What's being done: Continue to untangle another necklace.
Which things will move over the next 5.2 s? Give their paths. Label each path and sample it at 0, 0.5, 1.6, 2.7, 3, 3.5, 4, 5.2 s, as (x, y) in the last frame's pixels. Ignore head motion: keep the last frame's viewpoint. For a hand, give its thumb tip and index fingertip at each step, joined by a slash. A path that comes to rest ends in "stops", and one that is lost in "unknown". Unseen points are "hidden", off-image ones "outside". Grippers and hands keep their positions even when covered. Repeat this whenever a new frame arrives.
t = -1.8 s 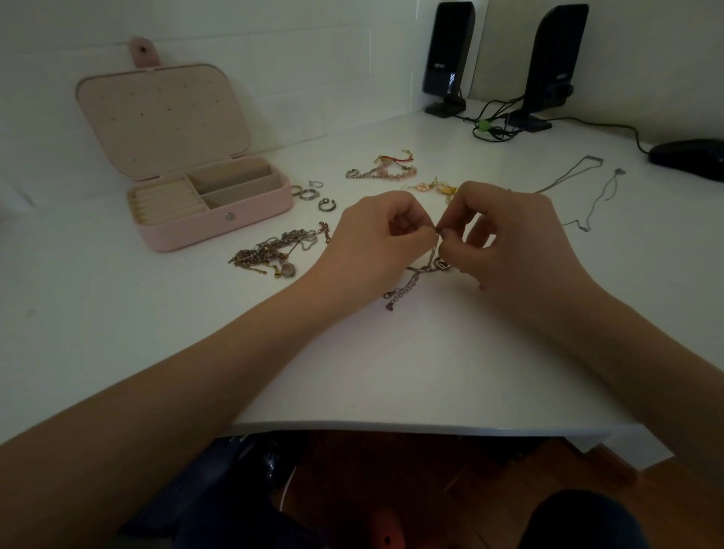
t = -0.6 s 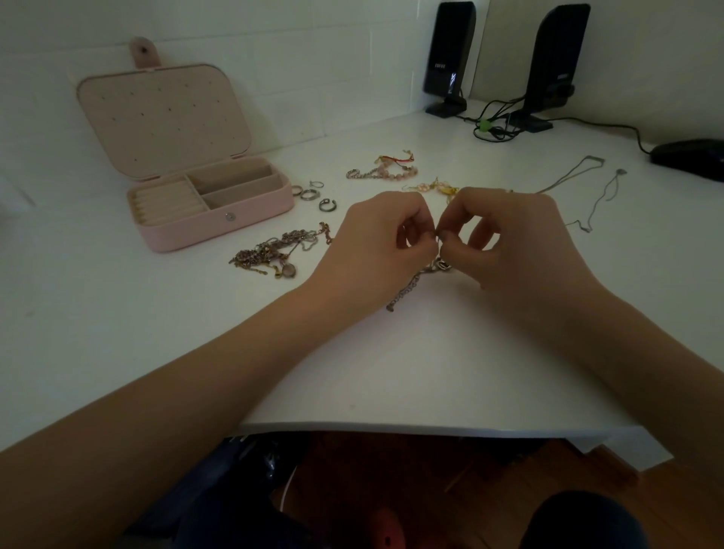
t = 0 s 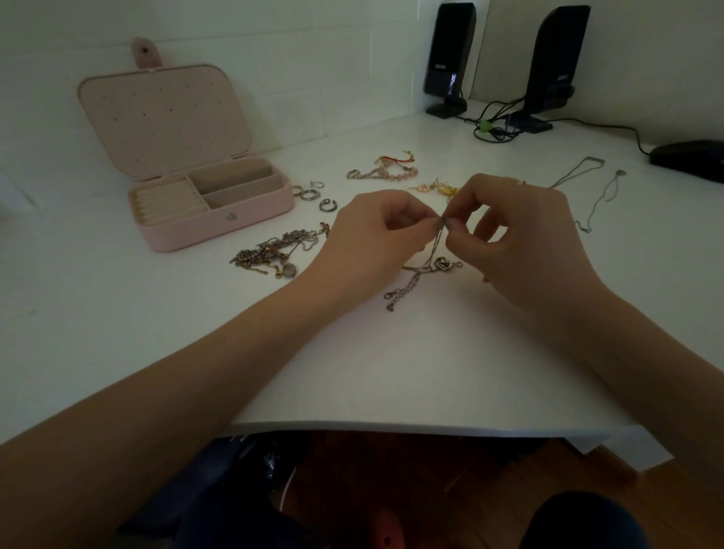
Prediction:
silver chain necklace with round pendant: (431, 267) (431, 268) (424, 268) (417, 277) (417, 275) (443, 269) (449, 275) (420, 235)
left hand: (439, 218)/(439, 225) (432, 232)/(435, 235) (425, 206)/(429, 226) (429, 197)/(436, 218) (426, 179)/(431, 186) (404, 233)/(425, 202) (408, 163)/(410, 216) (426, 270)/(415, 285)
right hand: (446, 221)/(447, 223) (445, 232)/(445, 228) (424, 219)/(427, 209) (441, 195)/(428, 212) (411, 236)/(412, 222) (455, 176)/(449, 194) (449, 179)/(443, 197) (464, 102)/(463, 145)

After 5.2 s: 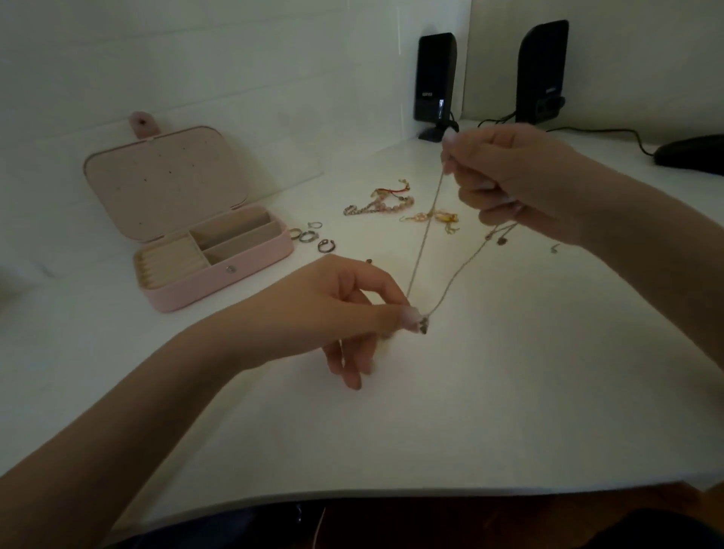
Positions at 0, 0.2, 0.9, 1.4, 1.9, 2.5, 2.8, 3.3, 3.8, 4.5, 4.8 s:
silver chain necklace with round pendant: (414, 277) (401, 279) (359, 347) stops
left hand: (423, 316)/(415, 330) (431, 300)/(411, 345) (407, 258)/(427, 267) (401, 262)/(431, 266) (412, 274)/(433, 284) (402, 263)/(419, 278) (407, 261)/(420, 279) (405, 262)/(417, 279) (405, 258)/(414, 277) (404, 260)/(414, 280) (405, 261)/(411, 283)
right hand: (444, 141)/(448, 181) (449, 149)/(448, 184) (416, 214)/(414, 239) (421, 204)/(417, 236) (401, 219)/(405, 244) (407, 255)/(399, 252) (408, 261)/(401, 258) (401, 262)/(401, 260) (405, 266)/(399, 257) (404, 267)/(398, 267) (404, 270)/(401, 268)

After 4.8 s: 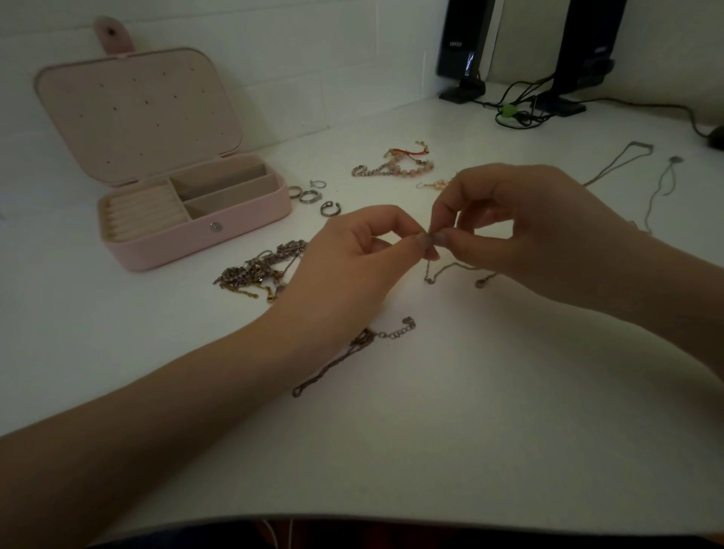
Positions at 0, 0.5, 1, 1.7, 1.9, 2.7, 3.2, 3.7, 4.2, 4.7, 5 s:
silver chain necklace with round pendant: (364, 337) (364, 337) (403, 323) (397, 326) (395, 326) (353, 330) (353, 331) (352, 332) (357, 339) (360, 340) (380, 327)
left hand: (430, 232)/(436, 260) (427, 239)/(436, 261) (432, 256)/(425, 267) (431, 245)/(426, 259) (437, 250)/(431, 265) (430, 234)/(428, 243) (419, 237)/(413, 254) (421, 244)/(420, 255) (420, 244)/(423, 252) (423, 242)/(423, 253) (428, 242)/(423, 252)
right hand: (431, 243)/(427, 241) (431, 228)/(427, 223) (434, 258)/(425, 255) (439, 255)/(431, 253) (440, 249)/(430, 251) (438, 229)/(432, 229) (426, 234)/(428, 232) (417, 242)/(409, 247) (415, 241)/(419, 238) (425, 251)/(427, 259) (430, 249)/(431, 252)

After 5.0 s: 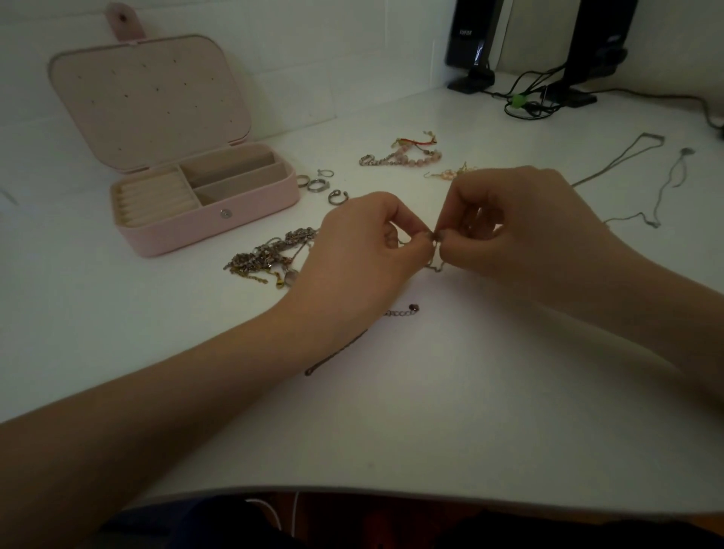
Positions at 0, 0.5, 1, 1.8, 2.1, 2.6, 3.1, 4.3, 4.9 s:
silver chain necklace with round pendant: (387, 314) (363, 320) stops
left hand: (435, 230)/(430, 240) (433, 231)/(433, 238) (429, 222)/(425, 231) (423, 220)/(425, 235) (433, 225)/(428, 239) (429, 221)/(439, 240) (428, 217)/(439, 240) (436, 224)/(440, 226) (430, 222)/(426, 230)
right hand: (437, 237)/(438, 240) (438, 228)/(439, 229) (438, 222)/(437, 222) (429, 219)/(420, 220) (430, 218)/(418, 216) (433, 224)/(428, 226) (431, 228)/(431, 229) (443, 217)/(442, 217) (440, 216)/(432, 218)

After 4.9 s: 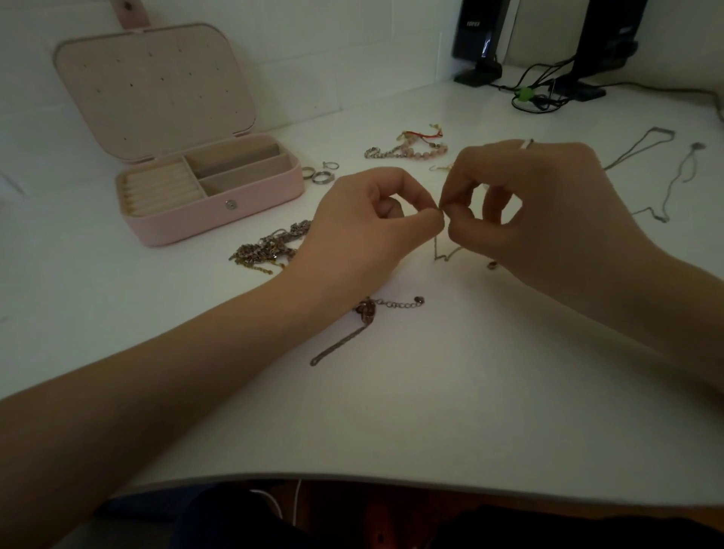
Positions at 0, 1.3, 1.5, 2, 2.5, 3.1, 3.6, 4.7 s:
right hand: (447, 208)/(439, 210) (443, 214)/(446, 211) (445, 214)/(446, 211) (452, 201)/(443, 200) (453, 204)/(445, 203) (436, 209)/(432, 211) (440, 219)/(446, 217) (435, 218)/(442, 220)

